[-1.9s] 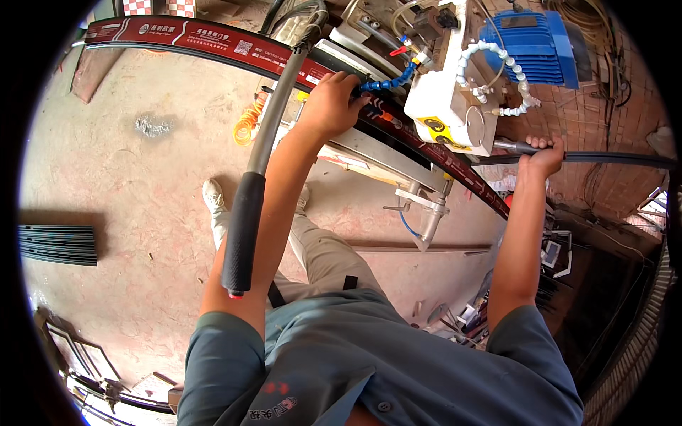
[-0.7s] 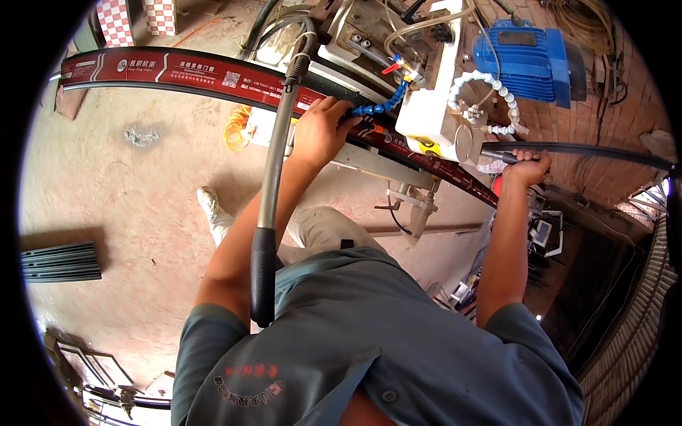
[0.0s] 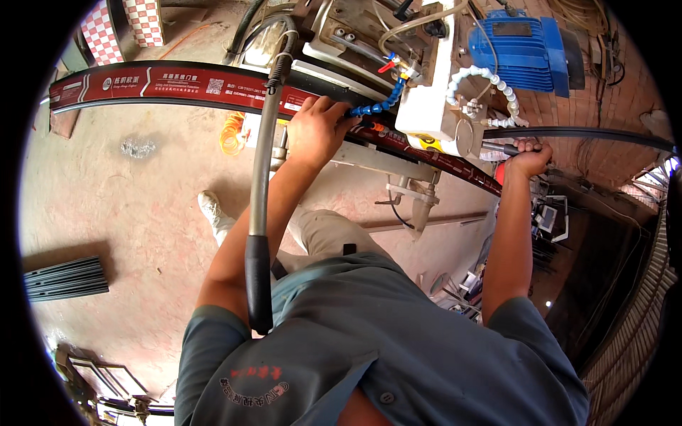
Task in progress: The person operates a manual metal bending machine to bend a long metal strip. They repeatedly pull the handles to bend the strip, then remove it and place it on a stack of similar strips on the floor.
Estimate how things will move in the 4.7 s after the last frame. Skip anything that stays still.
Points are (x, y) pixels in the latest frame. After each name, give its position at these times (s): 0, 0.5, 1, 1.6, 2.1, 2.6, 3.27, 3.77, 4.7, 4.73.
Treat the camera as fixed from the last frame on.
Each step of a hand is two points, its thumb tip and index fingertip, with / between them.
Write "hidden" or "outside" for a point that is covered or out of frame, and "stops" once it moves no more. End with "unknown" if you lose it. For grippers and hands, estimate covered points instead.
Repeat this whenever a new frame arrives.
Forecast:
long metal lever with black grip: (259, 202) (259, 202) (259, 202) (259, 202) (265, 205) (313, 236) (510, 27) hidden hidden hidden
sliding machine head with blue motor and side handle: (445, 104) (443, 103) (441, 99) (431, 94) (429, 86) (432, 85) (439, 88) (455, 97) stops
left hand: (353, 117)/(346, 107) (349, 119)/(343, 107) (346, 118)/(341, 105) (282, 296)/(221, 255) (287, 344)/(274, 282) (360, 349)/(323, 318) unknown
right hand: (546, 138)/(537, 148) (545, 139)/(536, 148) (561, 153)/(538, 149) (564, 157)/(535, 145) (562, 154)/(533, 142) (562, 149)/(534, 142) (553, 136)/(540, 145) (557, 147)/(547, 156) stops

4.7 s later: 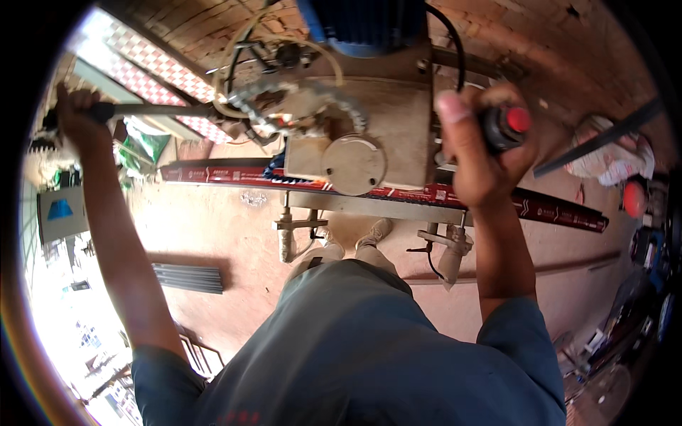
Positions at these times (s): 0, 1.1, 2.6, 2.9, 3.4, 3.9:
long metal lever with black grip: (133, 110) (202, 80) stops
sliding machine head with blue motor and side handle: (360, 119) (383, 112) (387, 119) stops
left hand: (67, 85)/(75, 101) (305, 167)/(295, 159) (240, 85)/(255, 88) (261, 37)/(284, 41) (278, 28)/(298, 41) (298, 38)/(308, 55)
right hand: (444, 102)/(467, 119) (489, 74)/(497, 113) (219, 85)/(237, 77) (283, 57)/(301, 43) (314, 59)/(314, 40) (311, 64)/(309, 40)

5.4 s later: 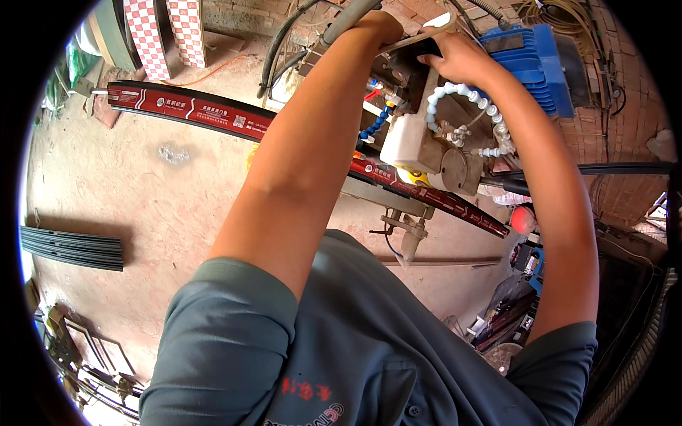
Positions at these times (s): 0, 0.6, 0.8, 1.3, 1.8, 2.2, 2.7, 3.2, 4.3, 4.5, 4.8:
long metal lever with black grip: (354, 13) (354, 13) (354, 13) (354, 13) (354, 13) (354, 13) (354, 13) (354, 13) hidden hidden (405, 47)
sliding machine head with blue motor and side handle: (448, 138) (448, 138) (448, 138) (448, 138) (448, 138) (448, 138) (448, 138) (448, 138) (432, 127) stops
left hand: (392, 34)/(386, 41) (382, 37)/(382, 35) (383, 36)/(382, 36) (390, 29)/(383, 27) (399, 25)/(385, 18) (378, 49)/(374, 36) (394, 37)/(370, 33) (369, 9)/(369, 26) unknown
right hand: (424, 56)/(425, 36) (420, 55)/(411, 28) (420, 55)/(412, 27) (422, 57)/(416, 28) (420, 55)/(407, 21) (421, 59)/(421, 36) (414, 57)/(419, 40) (493, 60)/(462, 48) (557, 181)/(540, 173) (557, 176)/(538, 174) (551, 168)/(537, 174)

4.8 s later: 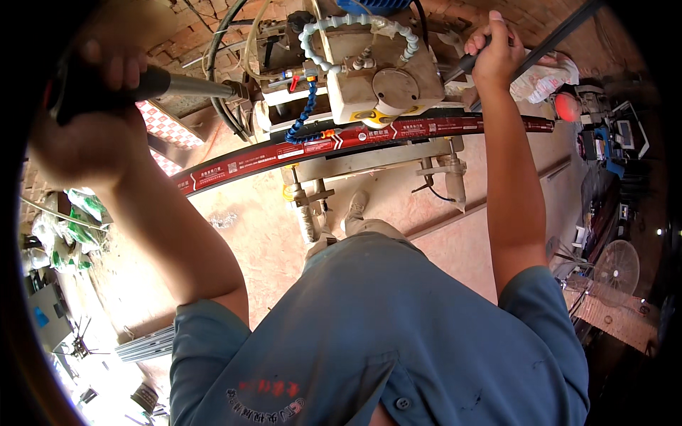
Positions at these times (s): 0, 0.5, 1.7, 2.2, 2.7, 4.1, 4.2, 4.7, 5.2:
long metal lever with black grip: (170, 84) (173, 101) (178, 111) (170, 92) (178, 112) (181, 110) (185, 130) (195, 146) (204, 146)
right hand: (495, 15)/(489, 32) (493, 17)/(488, 37) (490, 12)/(490, 34) (486, 13)/(488, 31) (483, 14)/(489, 32) (480, 20)/(485, 34) (479, 20)/(485, 35) (474, 16)/(476, 30) (477, 16)/(475, 27)

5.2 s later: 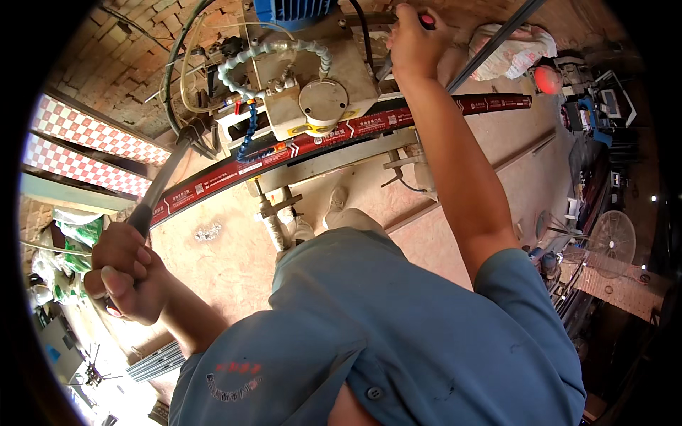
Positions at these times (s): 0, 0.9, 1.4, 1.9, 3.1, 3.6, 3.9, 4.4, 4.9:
long metal lever with black grip: (153, 194) (148, 201) (173, 220) (176, 222) (203, 234) (198, 232) (200, 230) (204, 236) (215, 239)
left hand: (105, 274)/(125, 283) (130, 296)/(141, 292) (168, 316)/(174, 309) (164, 305)/(173, 308) (233, 331)/(230, 326) (229, 324)/(223, 317) (233, 323)/(228, 319) (239, 325)/(233, 327) (260, 327)/(246, 320)
right hand: (404, 1)/(403, 14) (410, 6)/(413, 18) (400, 7)/(408, 22) (393, 10)/(403, 25) (410, 12)/(418, 24) stops

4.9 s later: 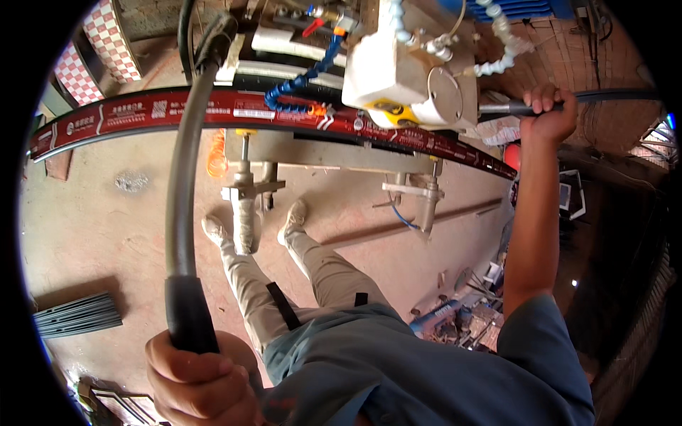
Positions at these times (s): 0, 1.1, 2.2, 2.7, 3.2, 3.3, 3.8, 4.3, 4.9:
long metal lever with black grip: (180, 224) (193, 229) (207, 228) (212, 227) (196, 227) (178, 245) hidden hidden hidden
sliding machine head with blue motor and side handle: (418, 64) (420, 64) (428, 65) (428, 67) (419, 67) (421, 64) (456, 67) (498, 88) (499, 75)
left hand: outside/(251, 415) (273, 409)/(246, 391) (250, 365)/(240, 358) (247, 363)/(240, 358) (282, 397)/(257, 390) (294, 408)/(262, 409) unknown
right hand: (562, 86)/(561, 102) (564, 88)/(560, 100) (560, 89)/(559, 101) (563, 89)/(561, 102) (580, 96)/(555, 101) (585, 103)/(554, 104) (582, 95)/(553, 97) (571, 78)/(556, 89) (582, 91)/(567, 93)

